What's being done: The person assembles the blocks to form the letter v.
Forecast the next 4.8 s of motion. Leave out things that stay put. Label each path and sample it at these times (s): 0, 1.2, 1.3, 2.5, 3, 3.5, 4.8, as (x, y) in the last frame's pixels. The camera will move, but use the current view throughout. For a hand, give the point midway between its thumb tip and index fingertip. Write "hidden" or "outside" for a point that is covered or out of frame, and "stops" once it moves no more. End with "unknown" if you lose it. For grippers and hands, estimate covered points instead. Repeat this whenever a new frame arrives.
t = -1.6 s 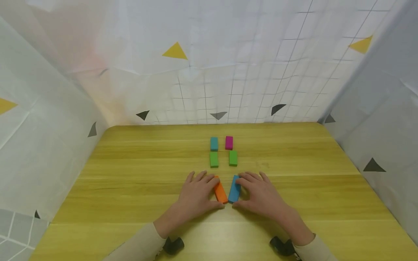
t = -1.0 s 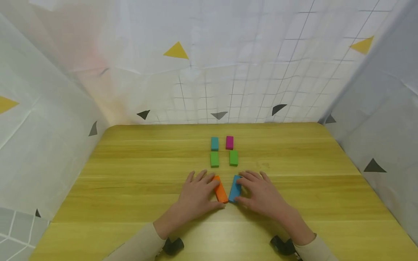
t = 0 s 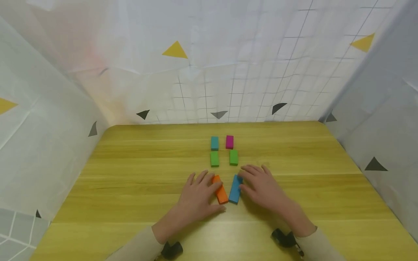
left hand: (228, 196) (239, 204) stops
right hand: (243, 180) (248, 167) (249, 166) (244, 158) (239, 158) (237, 159) (239, 162)

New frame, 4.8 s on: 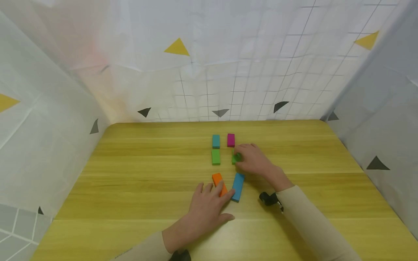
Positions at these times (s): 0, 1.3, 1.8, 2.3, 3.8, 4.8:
short green block: (236, 157) (241, 160) (242, 163) stops
right hand: (240, 160) (245, 162) (245, 166) (245, 167) (246, 169) (245, 171)

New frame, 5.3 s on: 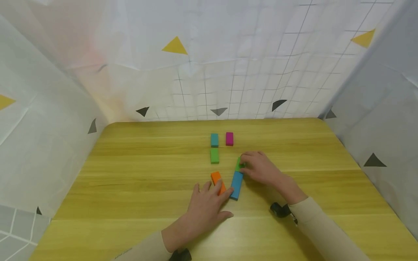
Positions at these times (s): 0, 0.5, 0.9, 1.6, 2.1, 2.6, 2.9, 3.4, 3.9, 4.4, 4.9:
right hand: (244, 169) (244, 168) (244, 167) (243, 159) (243, 155) (243, 150) (242, 148) (240, 142) (236, 140) stops

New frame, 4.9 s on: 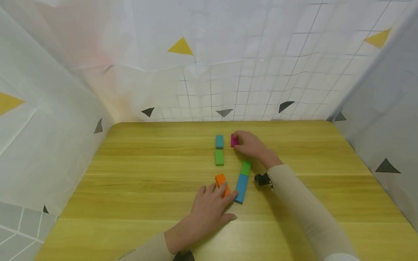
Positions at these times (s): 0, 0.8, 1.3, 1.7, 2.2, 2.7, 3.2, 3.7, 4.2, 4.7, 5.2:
short magenta block: (234, 141) (235, 141) (239, 140) (239, 139) (241, 140) (243, 141) (244, 144) (246, 146) (247, 148) (249, 150) (249, 151)
right hand: (239, 144) (241, 144) (243, 142) (244, 142) (245, 142) (247, 144) (249, 147) (250, 150) (252, 152) stops

